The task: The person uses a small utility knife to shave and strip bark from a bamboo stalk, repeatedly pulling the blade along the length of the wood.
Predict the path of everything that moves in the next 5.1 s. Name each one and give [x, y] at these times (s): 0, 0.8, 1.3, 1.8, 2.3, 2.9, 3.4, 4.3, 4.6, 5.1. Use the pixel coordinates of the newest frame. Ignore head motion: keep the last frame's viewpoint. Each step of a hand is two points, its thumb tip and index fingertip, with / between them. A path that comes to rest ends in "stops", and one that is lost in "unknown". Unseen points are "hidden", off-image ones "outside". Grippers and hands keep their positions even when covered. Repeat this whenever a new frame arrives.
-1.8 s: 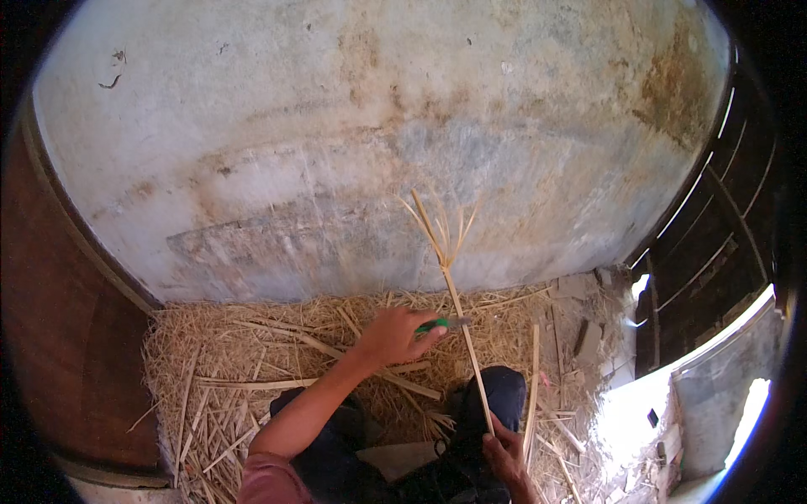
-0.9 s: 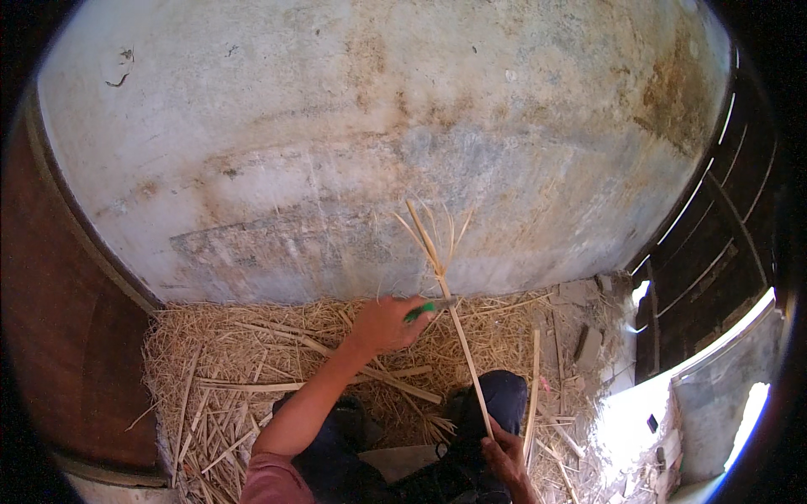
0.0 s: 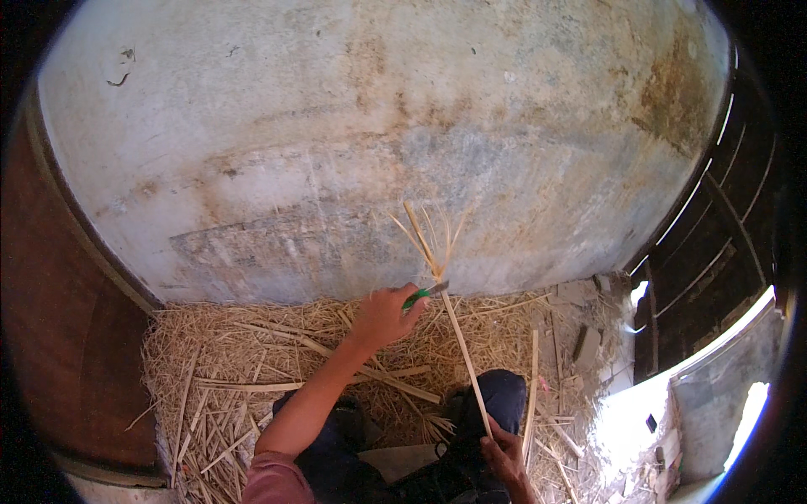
green utility knife: [417, 296] [463, 374] [463, 369] [446, 327] [465, 384] [467, 371] [430, 320] [429, 313] [456, 355] [462, 361]
bamboo strip with frayed shavings: [455, 328] [470, 321] [472, 324] [467, 327] [467, 323] [475, 324] [457, 332] [460, 332] [469, 329] [468, 329]
left hand: [428, 304]/[416, 295] [471, 383]/[470, 360] [469, 379]/[464, 360] [454, 336]/[447, 320] [471, 392]/[466, 377] [474, 380]/[470, 359] [440, 327]/[429, 318] [436, 320]/[427, 307] [464, 359]/[458, 360] [464, 367]/[456, 360]

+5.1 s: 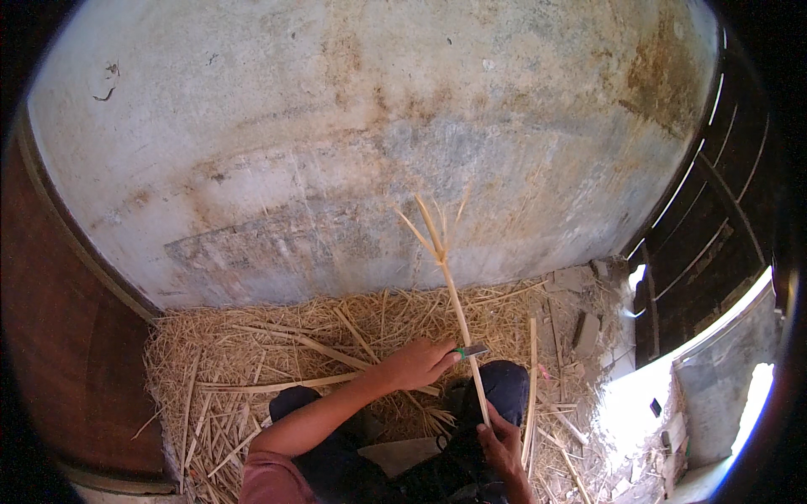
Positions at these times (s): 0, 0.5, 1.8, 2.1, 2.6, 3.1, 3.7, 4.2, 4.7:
green utility knife: [455, 353] [444, 335] [424, 304] [440, 340] [420, 305] [460, 355] [457, 350] [442, 328] [421, 300]
left hand: [458, 359]/[450, 352] [449, 342]/[442, 329] [430, 310]/[425, 293] [445, 349]/[440, 341] [422, 309]/[418, 301] [461, 366]/[451, 348] [458, 360]/[452, 343] [448, 339]/[438, 325] [426, 307]/[414, 299]

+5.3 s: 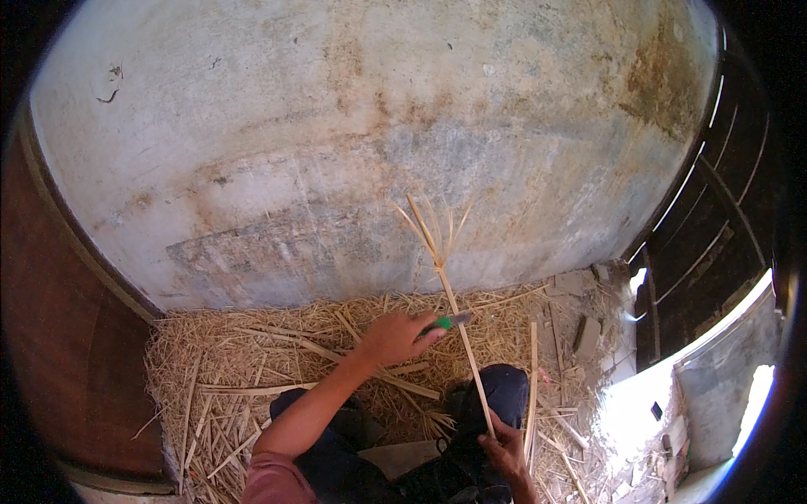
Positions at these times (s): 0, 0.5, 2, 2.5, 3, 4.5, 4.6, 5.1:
green utility knife: [436, 325] [430, 320] [430, 321] [428, 319] [435, 324] [418, 346] stops
left hand: [440, 336]/[433, 318] [433, 329]/[425, 313] [435, 328]/[426, 319] [432, 329]/[425, 316] [439, 334]/[429, 317] [431, 321]/[435, 356] [431, 320]/[421, 356] [436, 321]/[410, 353]

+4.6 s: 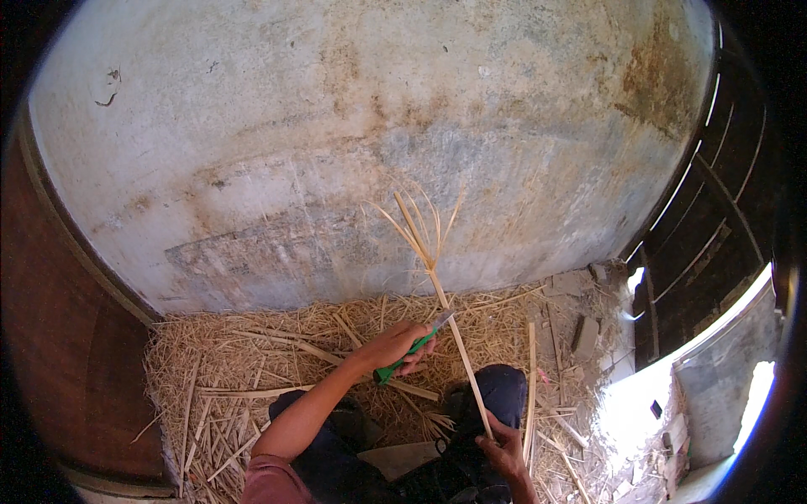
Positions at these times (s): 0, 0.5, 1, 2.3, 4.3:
green utility knife: [416, 346] [410, 347] [411, 349] [430, 325] [428, 320]
left hand: [429, 321]/[419, 357] [434, 322]/[408, 354] [435, 326]/[404, 359] [440, 331]/[432, 320] [440, 328]/[431, 318]

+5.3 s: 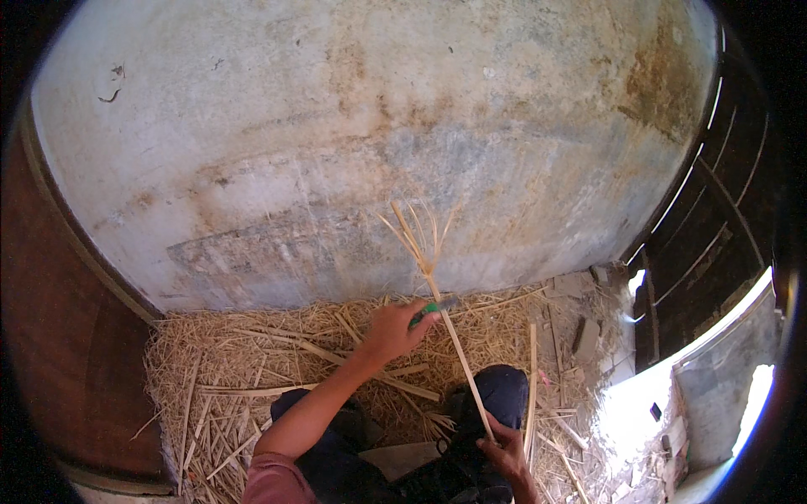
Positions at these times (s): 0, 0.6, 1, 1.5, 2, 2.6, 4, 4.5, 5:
green utility knife: [424, 312] [422, 309] [426, 317] [417, 301] [412, 298] [422, 315] [422, 318] [426, 324] [425, 324]
left hand: [437, 317]/[428, 306] [435, 314]/[425, 306] [438, 321]/[431, 310] [429, 309]/[419, 300] [423, 304]/[414, 291] [432, 319]/[425, 309] [432, 324]/[424, 314] [435, 331]/[427, 318] [434, 330]/[427, 318]

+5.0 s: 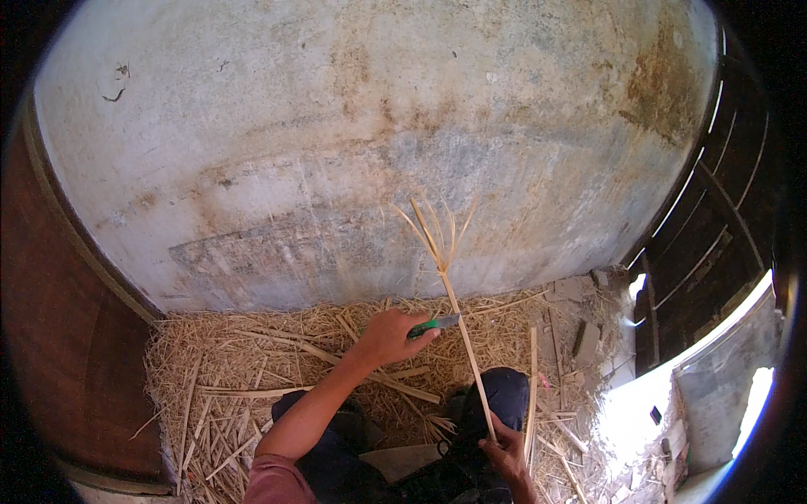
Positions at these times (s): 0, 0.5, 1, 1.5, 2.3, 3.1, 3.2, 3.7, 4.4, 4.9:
bamboo strip with frayed shavings: [463, 326] [462, 322] [484, 326] [472, 324] [461, 327] [456, 328] [454, 329] [458, 321] [464, 320] [457, 321]

